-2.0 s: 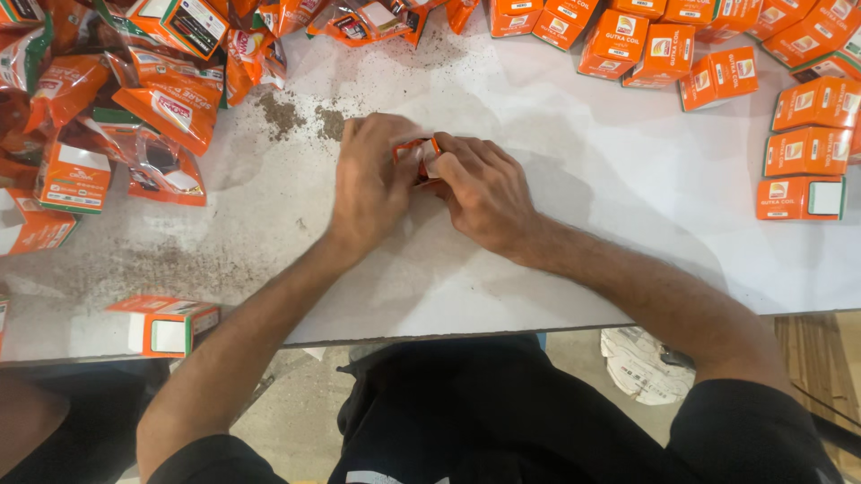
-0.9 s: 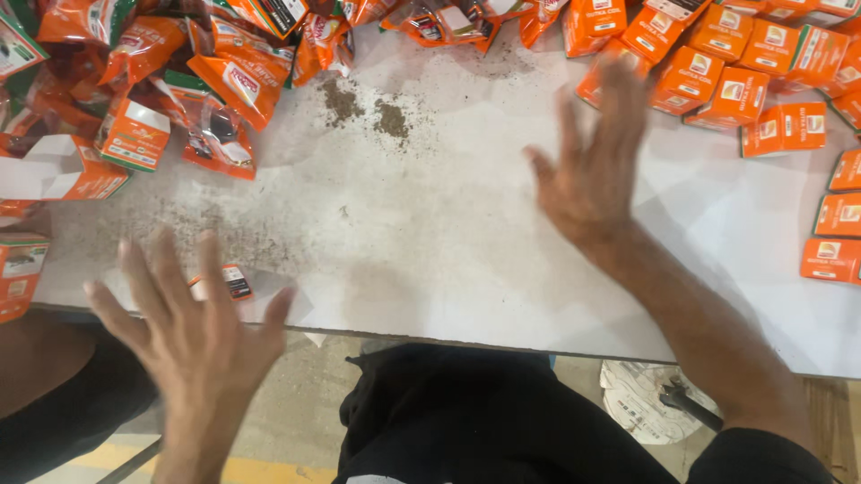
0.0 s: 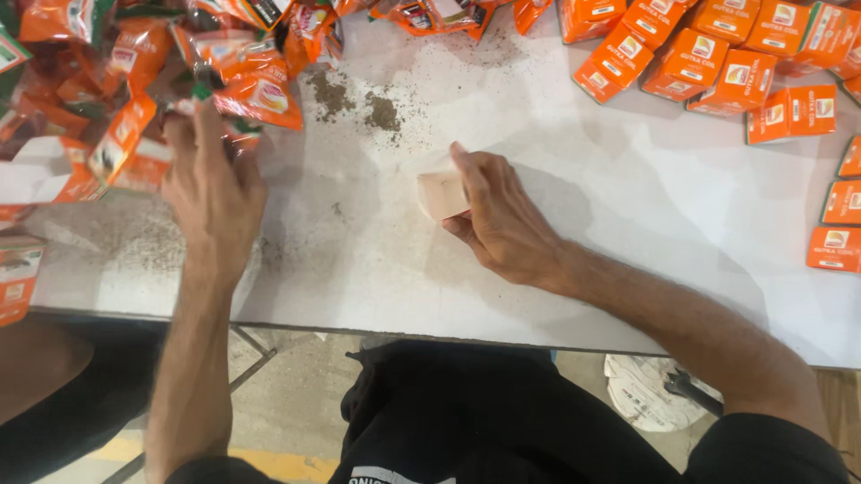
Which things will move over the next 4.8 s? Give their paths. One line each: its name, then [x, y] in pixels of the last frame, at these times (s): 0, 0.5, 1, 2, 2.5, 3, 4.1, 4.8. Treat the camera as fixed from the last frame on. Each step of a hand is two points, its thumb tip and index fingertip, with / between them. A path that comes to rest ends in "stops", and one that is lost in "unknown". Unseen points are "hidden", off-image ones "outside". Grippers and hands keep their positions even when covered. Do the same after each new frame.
small orange carton: [445, 195] [459, 187] [443, 164] [434, 149] [433, 157] [429, 161] hidden hidden
orange plastic parts pouch: [209, 121] [434, 206] [438, 171] [435, 158] [432, 163] hidden hidden hidden
small orange carton: hidden hidden hidden hidden hidden hidden outside [453, 142]
orange plastic parts pouch: [437, 13] [437, 13] [437, 13] [437, 13] [437, 13] [437, 13] [437, 13] [381, 70]
left hand: [243, 151]/[206, 103] [425, 239]/[400, 245] [445, 201]/[441, 172] [440, 167]/[423, 145] [414, 161]/[432, 151] [434, 200]/[433, 160] outside [393, 112]/[388, 58]
right hand: [447, 224]/[463, 150] [452, 219]/[458, 163] [448, 212]/[448, 162] [445, 200]/[456, 136] [445, 198]/[442, 155] [445, 189]/[459, 144] [498, 130]/[506, 70] [447, 180]/[471, 120]

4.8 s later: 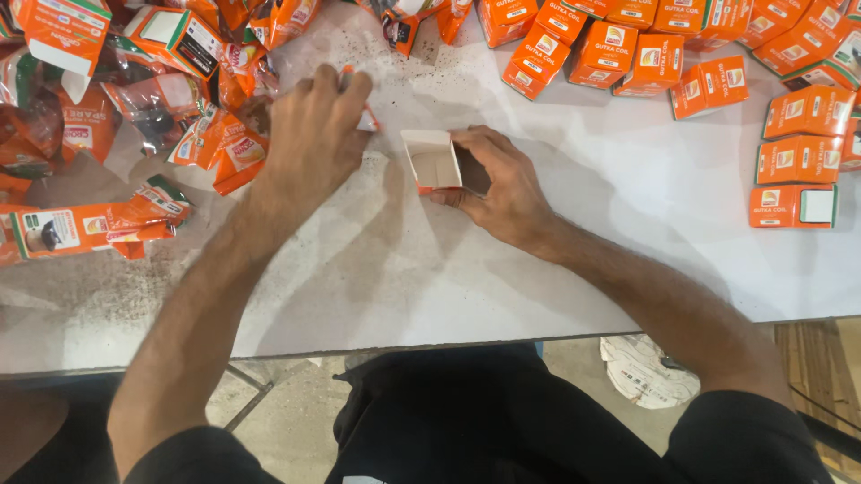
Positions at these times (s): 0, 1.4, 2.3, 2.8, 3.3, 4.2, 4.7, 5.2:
small orange carton: [433, 164] [418, 169] [426, 171] [440, 175] [557, 24] hidden hidden hidden
orange plastic parts pouch: [352, 105] [414, 168] hidden hidden hidden hidden hidden hidden
small orange carton: [65, 32] [65, 32] hidden hidden hidden [426, 185] [431, 176] [426, 172]
orange plastic parts pouch: [239, 153] [239, 153] [239, 153] [239, 153] [239, 153] [334, 181] [422, 198] [434, 184]
left hand: [368, 142]/[356, 93] [409, 163]/[415, 155] [430, 192]/[427, 173] [431, 208]/[423, 199] [162, 132]/[139, 91] [313, 193]/[326, 145] [426, 206]/[424, 188] [432, 188]/[424, 174]
right hand: [432, 201]/[447, 141] [441, 196]/[426, 158] [446, 194]/[451, 156] [450, 197]/[443, 147] [463, 156]/[500, 87] [430, 217]/[437, 165] [444, 210]/[438, 161] [430, 215]/[434, 159]

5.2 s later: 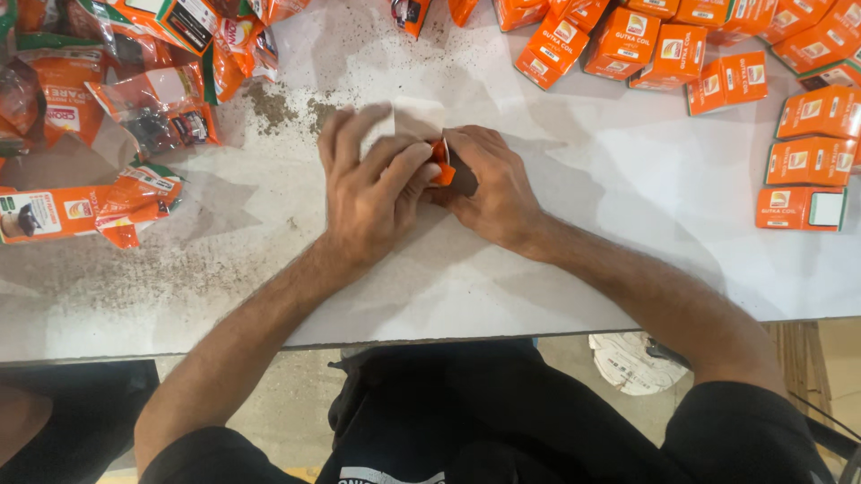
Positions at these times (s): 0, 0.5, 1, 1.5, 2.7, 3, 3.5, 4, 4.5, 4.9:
small orange carton: [428, 151] [419, 155] [416, 153] [424, 166] [499, 33] [462, 42] stops
orange plastic parts pouch: [436, 164] [417, 154] hidden hidden hidden hidden hidden hidden hidden hidden
small orange carton: [170, 17] [170, 17] [170, 17] [170, 17] [358, 158] [395, 186] [426, 174] [429, 169] [429, 168] [416, 168]
orange plastic parts pouch: [241, 48] [241, 48] [241, 48] [241, 48] [241, 48] [241, 48] [290, 111] [427, 187] [425, 170] [410, 167]
left hand: [433, 168]/[424, 152] [421, 142]/[406, 139] [413, 149]/[414, 148] [425, 200]/[423, 164] unknown
right hand: [429, 196]/[435, 137] [431, 191]/[444, 129] [437, 186]/[427, 146] [440, 184]/[454, 154] [435, 160]/[444, 109] [427, 202]/[420, 115] [421, 205]/[429, 129] [430, 216]/[441, 149] [427, 213]/[437, 144] [428, 208]/[429, 165]

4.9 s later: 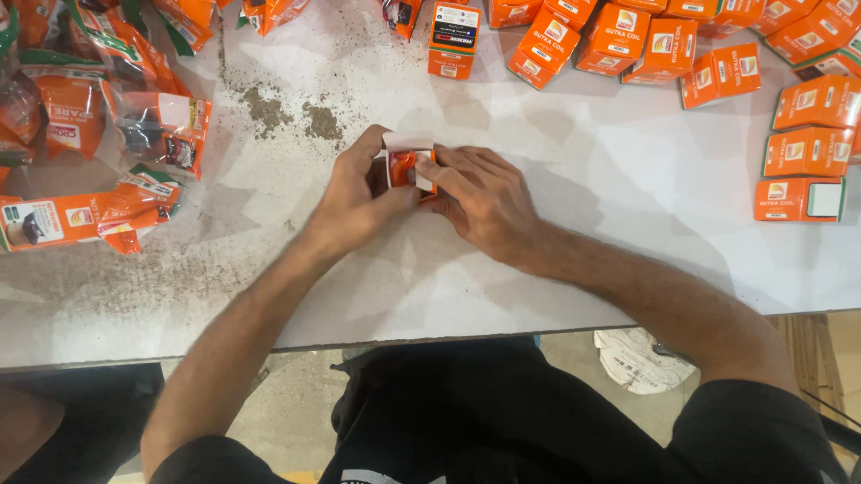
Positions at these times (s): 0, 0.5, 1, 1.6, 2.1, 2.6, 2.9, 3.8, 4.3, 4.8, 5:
small orange carton: [453, 42] [453, 42] [453, 42] outside [575, 3] [607, 13] stops
small orange carton: [410, 168] [417, 176] [423, 177] [496, 67] [557, 48] [563, 59] stops
small orange carton: hidden hidden hidden hidden hidden [299, 42] [408, 166] [421, 181] [404, 178] stops
orange plastic parts pouch: [160, 132] [160, 132] [160, 132] [160, 132] [160, 132] [160, 132] [162, 119] [416, 185] [409, 181] hidden hidden
left hand: [404, 179]/[405, 158] [411, 183]/[413, 160] [427, 211]/[410, 194] [367, 183]/[358, 156] unknown
right hand: [425, 209]/[425, 166] [428, 205]/[442, 166] [428, 204]/[443, 163] [470, 92]/[496, 22] [539, 72]/outside [413, 160]/[399, 107] [403, 203]/[405, 141] [426, 215]/[423, 160] [422, 208]/[430, 152] [420, 205]/[418, 175] [421, 202]/[425, 181]

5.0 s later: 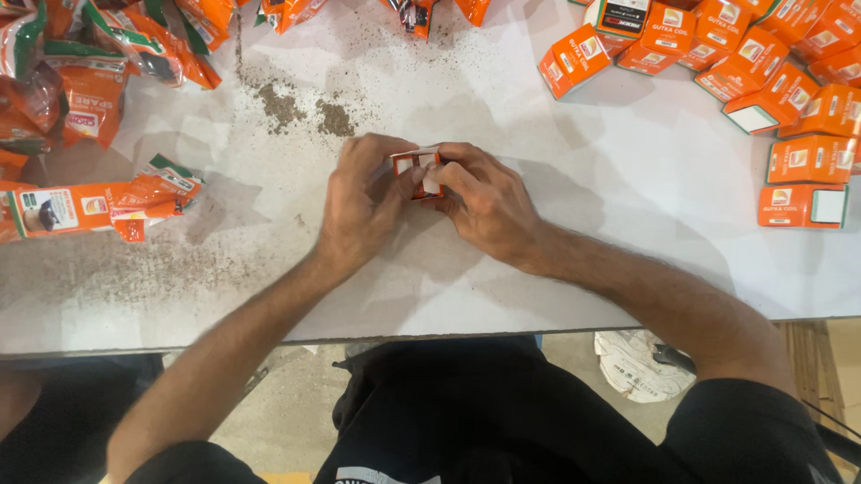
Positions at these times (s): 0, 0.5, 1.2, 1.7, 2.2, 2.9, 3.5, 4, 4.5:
small orange carton: [418, 175] [426, 174] [473, 103] [549, 2] stops
small orange carton: [58, 210] [58, 210] [58, 210] [363, 228] [405, 182] [410, 180] [405, 164] [404, 168] [413, 168]
orange plastic parts pouch: [156, 196] [156, 196] [156, 196] [156, 196] [174, 192] [410, 186] [403, 164] hidden hidden
left hand: [417, 168]/[411, 153] [423, 197]/[417, 178] [271, 208]/[285, 151] [326, 224]/[295, 174] [199, 188]/[179, 161] [399, 193]/[388, 168] [401, 166]/[397, 146] [392, 163]/[394, 157] [414, 196]/[409, 172]
right hand: [428, 199]/[432, 178] [440, 196]/[455, 159] [456, 142]/[477, 82] [397, 252]/[388, 159] [411, 213]/[406, 151] [414, 215]/[416, 154] [416, 204]/[431, 126] [416, 199]/[412, 166] [426, 196]/[441, 160]

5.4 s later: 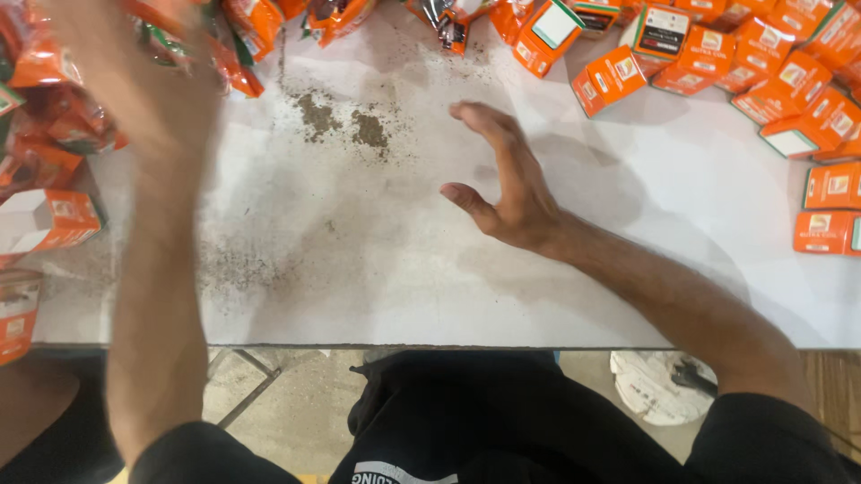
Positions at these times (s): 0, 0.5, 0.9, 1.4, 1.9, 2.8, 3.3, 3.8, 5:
small orange carton: hidden [460, 147] [452, 165] [453, 172] [439, 163] [448, 178] [451, 178] hidden hidden
orange plastic parts pouch: [336, 17] [362, 81] [384, 136] [448, 188] [442, 168] hidden hidden hidden hidden
small orange carton: hidden hidden [235, 32] [235, 32] [235, 32] [235, 32] [235, 32] [244, 19] [462, 153]
orange plastic parts pouch: [449, 21] [449, 21] [449, 21] [449, 21] [449, 21] [449, 21] [449, 21] [449, 21] [462, 184]
right hand: [445, 191]/[479, 108] [454, 184]/[469, 125] [449, 203]/[465, 142] [452, 207]/[462, 149] [448, 209]/[467, 143] [454, 200]/[475, 162] [449, 203]/[475, 152] [474, 161]/[531, 75] [460, 195]/[457, 142]

